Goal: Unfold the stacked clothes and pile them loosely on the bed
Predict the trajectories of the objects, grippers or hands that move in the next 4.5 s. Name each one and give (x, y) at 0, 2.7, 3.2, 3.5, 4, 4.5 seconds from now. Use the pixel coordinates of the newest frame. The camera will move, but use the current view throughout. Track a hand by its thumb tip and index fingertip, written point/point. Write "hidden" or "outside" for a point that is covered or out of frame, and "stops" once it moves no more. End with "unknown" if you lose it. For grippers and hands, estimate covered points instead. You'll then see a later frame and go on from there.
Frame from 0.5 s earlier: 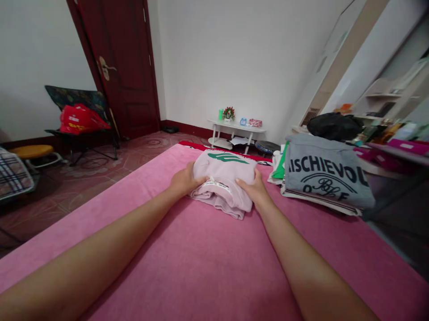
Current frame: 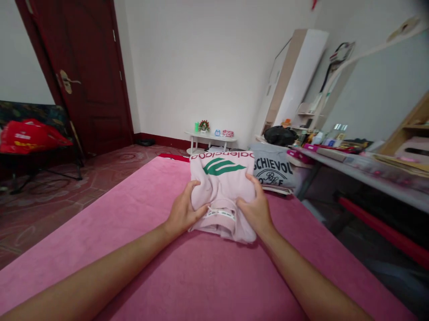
pale pink sweatshirt with green logo: (222, 192) (278, 219) stops
right hand: (241, 196)/(247, 173) (279, 211)/(275, 207) (279, 210)/(275, 206) unknown

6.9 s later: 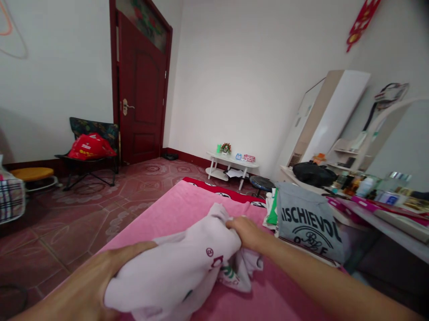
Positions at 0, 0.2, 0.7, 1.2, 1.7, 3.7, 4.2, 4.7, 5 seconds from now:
pale pink sweatshirt with green logo: (188, 263) (183, 194) (184, 210) (203, 217) stops
gray shirt with black lettering: (307, 223) (307, 223) (305, 215) (249, 226) (209, 280) (180, 307) (199, 270) (182, 316) (164, 230)
right hand: (232, 232)/(227, 229) (232, 178)/(232, 166) (293, 214)/(299, 211) (236, 269)/(235, 264) (241, 258)/(242, 234) (280, 251)/(284, 246) (250, 288)/(244, 244) (253, 282)/(250, 277) (252, 192)/(253, 188)

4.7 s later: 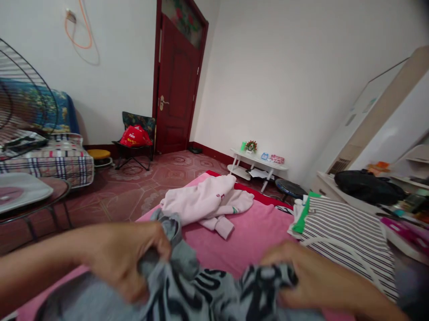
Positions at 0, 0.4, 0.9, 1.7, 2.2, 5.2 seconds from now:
gray shirt with black lettering: (201, 290) (190, 212) (194, 214) stops
black and white striped shirt: (349, 241) (349, 241) (338, 240) (254, 308) (244, 312) (209, 248)
right hand: (274, 284)/(270, 278) (280, 195)/(281, 190) (336, 241)/(343, 245) (270, 269)/(265, 260) (310, 251)/(308, 248) (280, 226)/(274, 213)

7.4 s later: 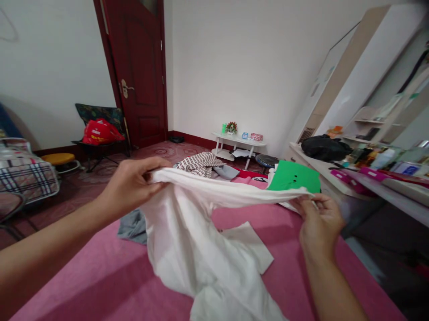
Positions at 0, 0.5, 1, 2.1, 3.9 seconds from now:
white buttoned cardigan: (204, 245) (208, 264) (205, 255) (232, 235) (205, 253)
left hand: (162, 179)/(170, 173) (155, 265)/(166, 248) (157, 216)/(157, 217) (149, 193)/(144, 183) (123, 252)/(124, 254)
right hand: (301, 194)/(309, 197) (223, 285)/(234, 271) (246, 237)/(242, 235) (291, 203)/(295, 203) (252, 228)/(241, 222)

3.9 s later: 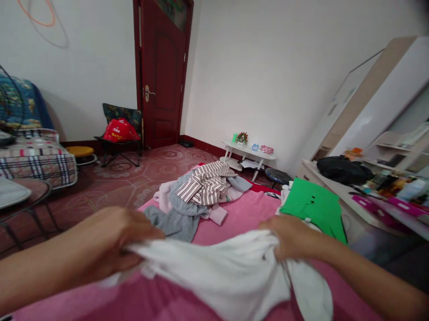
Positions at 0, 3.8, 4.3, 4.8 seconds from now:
white buttoned cardigan: (231, 272) (224, 180) stops
green buttoned cardigan: (315, 208) (179, 246) (228, 278) (207, 252)
left hand: (154, 258)/(152, 260) (165, 193)/(167, 195) (184, 295)/(200, 245) unknown
right hand: (274, 250)/(262, 241) (305, 309)/(298, 288) (306, 307)/(295, 256) (288, 251)/(283, 247)

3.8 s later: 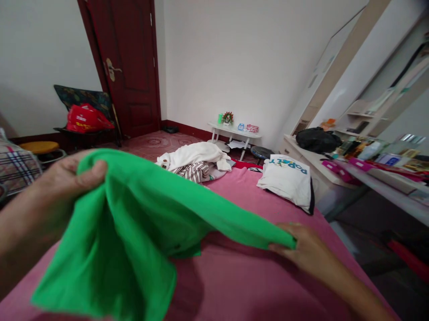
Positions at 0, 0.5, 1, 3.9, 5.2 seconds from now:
green buttoned cardigan: (141, 223) (208, 244) (184, 226) (185, 160) (185, 160)
white T-shirt with blue lettering: (287, 179) (287, 179) (287, 179) (220, 217) hidden
left hand: (116, 171)/(126, 176) (164, 265)/(180, 221) unknown
right hand: (272, 255)/(268, 241) (275, 254)/(269, 217) (259, 213)/(256, 210) (251, 209)/(242, 195) unknown

